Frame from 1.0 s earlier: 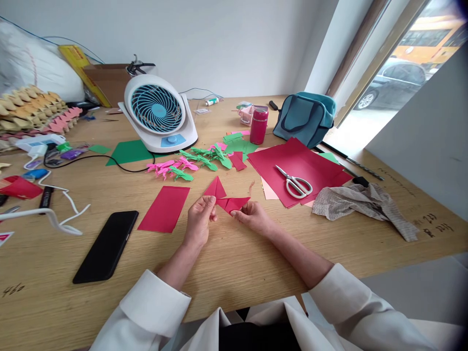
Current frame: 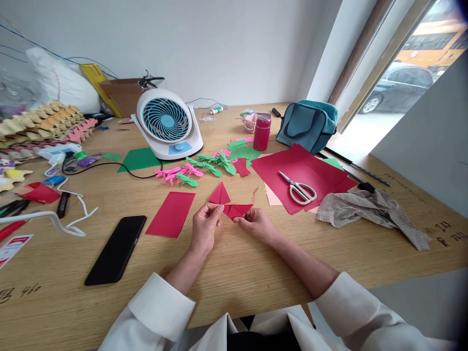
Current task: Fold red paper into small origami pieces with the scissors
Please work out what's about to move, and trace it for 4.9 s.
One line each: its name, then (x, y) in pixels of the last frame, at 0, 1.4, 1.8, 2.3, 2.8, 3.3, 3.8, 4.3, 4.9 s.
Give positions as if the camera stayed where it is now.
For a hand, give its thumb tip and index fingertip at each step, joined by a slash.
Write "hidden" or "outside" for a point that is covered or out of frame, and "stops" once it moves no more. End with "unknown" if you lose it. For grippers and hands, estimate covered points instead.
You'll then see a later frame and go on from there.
folded red paper triangle: (236, 211) (236, 215) (239, 221) (233, 214) (234, 215) (236, 219) (240, 213) (244, 220) (244, 221)
left hand: (225, 206)/(220, 210) (235, 215)/(231, 222) (236, 216)/(232, 223) (230, 211)/(226, 218) (232, 211)/(228, 220) (236, 214)/(233, 221) (231, 209)/(231, 213) (235, 217)/(233, 222) (235, 218)/(234, 224)
right hand: (232, 220)/(239, 225) (237, 216)/(242, 218) (236, 216)/(241, 219) (243, 206)/(245, 210) (234, 221)/(247, 228) (233, 227)/(242, 231) (235, 219)/(237, 224) (238, 213)/(244, 217) (235, 217)/(243, 221)

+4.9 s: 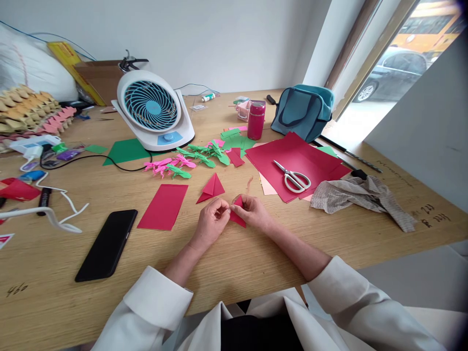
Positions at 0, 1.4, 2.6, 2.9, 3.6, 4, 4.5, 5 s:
folded red paper triangle: (238, 212) (240, 208) (227, 194) (225, 194) (220, 198) (222, 197) (222, 197) (225, 200)
left hand: (228, 209)/(227, 215) (229, 208)/(226, 214) (224, 199)/(221, 203) (228, 203)/(223, 205) (221, 199)/(214, 206) (219, 197)/(213, 202) (221, 199)/(216, 203) (222, 201)/(217, 208)
right hand: (229, 208)/(236, 211) (236, 196)/(243, 202) (229, 206)/(237, 213) (228, 208)/(237, 215) (227, 211)/(237, 219) (235, 197)/(240, 209) unknown

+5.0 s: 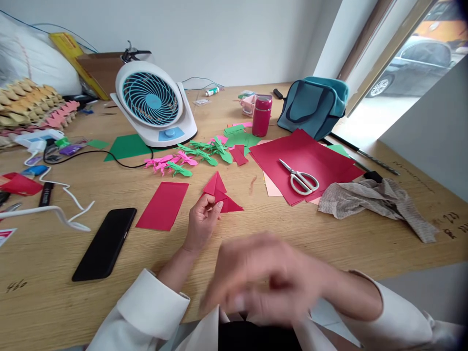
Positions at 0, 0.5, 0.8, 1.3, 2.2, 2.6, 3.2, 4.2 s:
folded red paper triangle: (227, 202) (235, 212) (238, 216) (231, 212) (226, 223) (229, 213) (233, 217) (236, 214)
left hand: (223, 203)/(218, 210) (229, 215)/(231, 214) (232, 217)/(234, 218) (227, 208)/(222, 217) (220, 204)/(216, 218) (226, 204)/(222, 216) (229, 211)/(221, 220) (236, 213)/(235, 213)

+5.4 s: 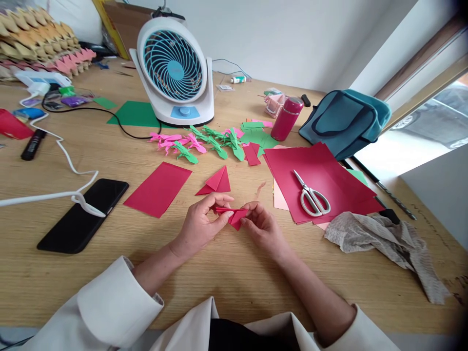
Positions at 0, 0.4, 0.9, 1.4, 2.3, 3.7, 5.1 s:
folded red paper triangle: (235, 215) (235, 216) (242, 222) (242, 224) (246, 219) (229, 239) (236, 245)
left hand: (228, 212)/(232, 201) (230, 208)/(227, 207) (235, 217)/(237, 218) (235, 219)/(237, 223) (232, 213)/(231, 218) (224, 214)/(228, 216) (224, 240)/(238, 239)
right hand: (241, 218)/(243, 213) (241, 218)/(244, 216) (243, 217)/(242, 222) (242, 218)/(242, 222) (248, 211)/(249, 216) (239, 236)/(239, 238) (248, 240)/(253, 240)

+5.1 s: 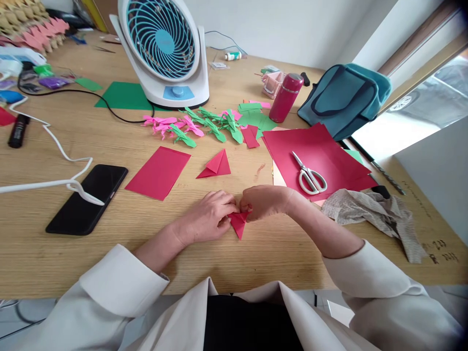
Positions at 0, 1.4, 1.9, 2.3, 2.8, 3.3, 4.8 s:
left hand: (227, 218)/(240, 216) (227, 211)/(226, 215) (223, 208)/(223, 213) (223, 207)/(222, 212) (224, 205)/(220, 212) (213, 216)/(225, 209) (221, 226)/(232, 215)
right hand: (249, 218)/(254, 217) (240, 218)/(250, 221) (241, 214)/(251, 222) (242, 213)/(250, 219) (242, 211)/(249, 218) (242, 211)/(249, 218) (247, 209)/(254, 216)

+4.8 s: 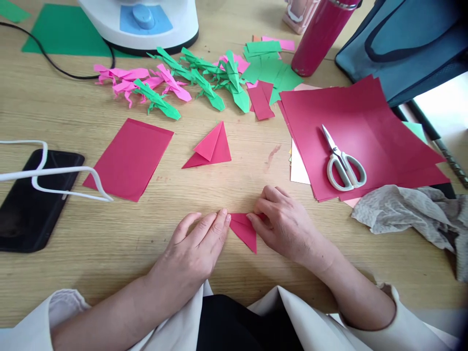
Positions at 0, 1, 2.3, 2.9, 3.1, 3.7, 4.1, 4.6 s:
folded red paper triangle: (245, 229) (249, 230) (256, 227) stops
left hand: (215, 242)/(231, 222) (218, 244)/(240, 221) (232, 249)/(250, 225) (236, 244)/(253, 221) (240, 244)/(253, 219) (250, 242)/(257, 215) (250, 244)/(257, 218) (248, 250)/(252, 224)
right hand: (252, 214)/(261, 223) (259, 210)/(265, 216) (268, 250)/(257, 237) (265, 249)/(258, 232) (264, 249)/(258, 232) (260, 249)/(260, 231) (257, 249)/(259, 229) (255, 250)/(253, 221)

